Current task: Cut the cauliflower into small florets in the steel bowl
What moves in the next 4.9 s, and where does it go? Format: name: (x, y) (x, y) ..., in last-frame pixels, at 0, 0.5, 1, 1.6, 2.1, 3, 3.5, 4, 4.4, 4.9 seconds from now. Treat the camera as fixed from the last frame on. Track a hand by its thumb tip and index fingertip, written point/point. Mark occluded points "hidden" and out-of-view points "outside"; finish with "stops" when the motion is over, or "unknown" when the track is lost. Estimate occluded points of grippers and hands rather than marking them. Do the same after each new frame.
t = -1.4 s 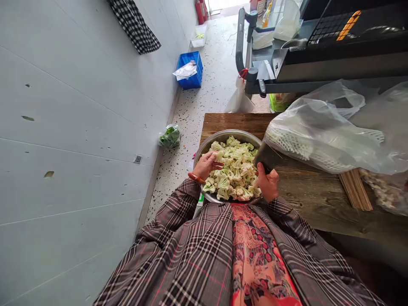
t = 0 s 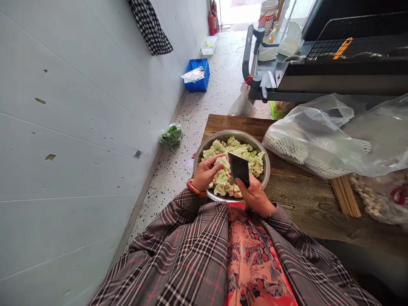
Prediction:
cleaver with wooden handle: (239, 170) (237, 171) (239, 170) (234, 170) (231, 178) (269, 164) (263, 166) stops
cauliflower piece: (222, 162) (222, 164) (226, 165) (225, 169) (227, 172) hidden hidden hidden hidden hidden
left hand: (224, 165)/(225, 156) (224, 166)/(226, 157) (227, 167)/(229, 158) (231, 172)/(232, 163) (232, 175)/(229, 166) (217, 148)/(219, 145) (221, 156)/(220, 150) (227, 145)/(229, 145) (230, 151)/(230, 149) (218, 147)/(218, 146)
right hand: (237, 180)/(231, 174) (235, 180)/(230, 175) (238, 178)/(233, 175) (235, 179)/(231, 175) (232, 181)/(228, 175) (262, 168)/(259, 170) (256, 170)/(253, 171) stops

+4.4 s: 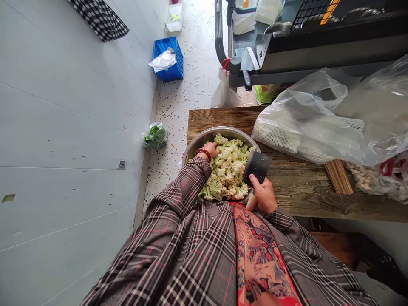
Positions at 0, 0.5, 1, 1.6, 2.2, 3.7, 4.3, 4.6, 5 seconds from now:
cleaver with wooden handle: (256, 169) (256, 173) (246, 178) (235, 185) (239, 186) (242, 186) (238, 187) (240, 185) (242, 185)
cauliflower piece: hidden (202, 152) (208, 171) (219, 183) (215, 177) (220, 175) (219, 177) stops
left hand: (219, 153)/(219, 150) (204, 155)/(204, 153) (210, 170)/(212, 164) (220, 182)/(223, 174) (217, 181)/(212, 170) (222, 180)/(216, 170) (225, 179)/(221, 170) (225, 179)/(221, 171) (226, 182)/(224, 175)
right hand: (250, 176)/(246, 174) (250, 179)/(246, 176) (240, 189)/(238, 186) (234, 197)/(229, 193) (237, 199)/(231, 193) (241, 197)/(234, 192) (238, 198)/(232, 194) (239, 196)/(233, 193) (241, 196)/(236, 195)

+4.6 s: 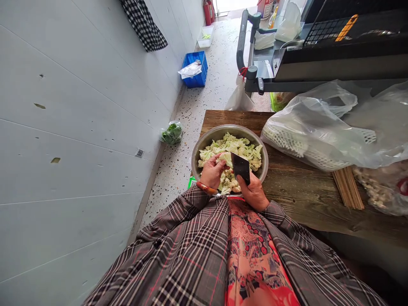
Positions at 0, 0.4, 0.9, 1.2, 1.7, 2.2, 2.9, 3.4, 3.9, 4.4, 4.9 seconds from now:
cauliflower piece: (225, 158) (226, 160) (225, 163) (224, 163) (223, 166) (224, 166) (226, 164) (224, 167) (227, 170) (231, 168) hidden
left hand: (228, 160)/(226, 155) (228, 163)/(228, 159) (228, 166)/(229, 167) (226, 166)/(228, 167) (228, 168)/(229, 169) (228, 169)/(231, 170) (230, 167)/(232, 169) (231, 171)/(232, 173) (235, 179)/(230, 164) (231, 174)/(233, 173) (214, 165)/(215, 164)
right hand: (238, 177)/(234, 175) (240, 177)/(237, 177) (239, 177)/(234, 174) (238, 179)/(234, 176) (237, 181)/(233, 177) (236, 178)/(233, 178) (236, 171)/(234, 173) (234, 173)/(233, 175) (237, 174)/(236, 176) (235, 173)/(237, 178) (240, 168)/(242, 174)

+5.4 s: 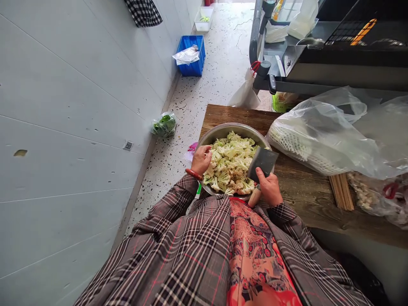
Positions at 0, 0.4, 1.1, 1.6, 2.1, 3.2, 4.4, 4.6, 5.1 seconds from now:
cleaver with wooden handle: (262, 166) (279, 170) (272, 168) (275, 169) (269, 166) (249, 178) (259, 173) (258, 173) (255, 178)
cauliflower piece: hidden hidden hidden (220, 139) (227, 159) hidden (241, 168) (241, 169) (241, 174)
left hand: (212, 154)/(213, 149) (231, 173)/(232, 163) (219, 152)/(223, 151) (217, 143)/(219, 139) (233, 164)/(233, 158) unknown
right hand: (257, 169)/(256, 177) (275, 170)/(272, 176) (269, 169)/(268, 173) (271, 169)/(268, 171) (264, 173)/(259, 172) (248, 183)/(242, 173) (260, 182)/(255, 185) (258, 183)/(253, 185) (255, 187)/(249, 180)

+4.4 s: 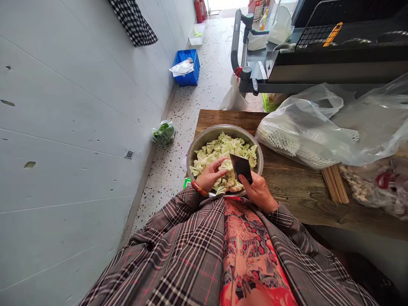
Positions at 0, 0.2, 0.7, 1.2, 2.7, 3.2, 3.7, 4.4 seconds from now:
cleaver with wooden handle: (241, 168) (240, 169) (237, 174) (235, 173) (245, 164) (243, 165) (237, 167) (256, 166)
cauliflower piece: (226, 165) (226, 166) (227, 171) (225, 173) hidden hidden hidden hidden
cauliflower piece: hidden hidden hidden hidden hidden (206, 144) (225, 160) hidden
left hand: (229, 171)/(230, 158) (230, 173)/(231, 159) (228, 177)/(231, 162) (234, 182)/(234, 166) (210, 148)/(211, 145) (208, 146)/(208, 145) (226, 158)/(225, 160) (215, 146)/(218, 144)
right hand: (241, 177)/(239, 180) (239, 177)/(237, 180) (237, 181)/(233, 176) (235, 179)/(234, 180) (240, 169)/(241, 177) (240, 169)/(239, 176) (238, 170)/(232, 161) (251, 168)/(250, 175)

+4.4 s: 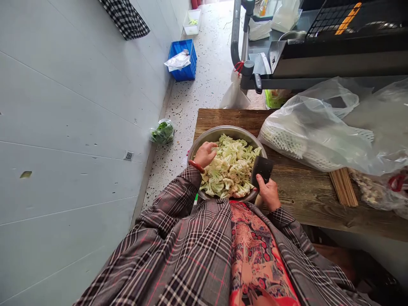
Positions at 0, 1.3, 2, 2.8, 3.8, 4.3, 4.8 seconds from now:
cleaver with wooden handle: (261, 173) (261, 172) (258, 170) (244, 185) (265, 168) (265, 173) (266, 173)
cauliflower piece: hidden hidden (224, 164) (233, 184) hidden hidden hidden
left hand: (217, 152)/(220, 149) (220, 147)/(221, 144) (224, 163)/(227, 158) (241, 185)/(239, 187) (224, 167)/(226, 162) (218, 166)/(219, 158) (218, 146)/(219, 140)
right hand: (256, 175)/(255, 182) (256, 175)/(255, 182) (254, 178)/(253, 184) (244, 194)/(234, 182) (260, 173)/(260, 180) stops

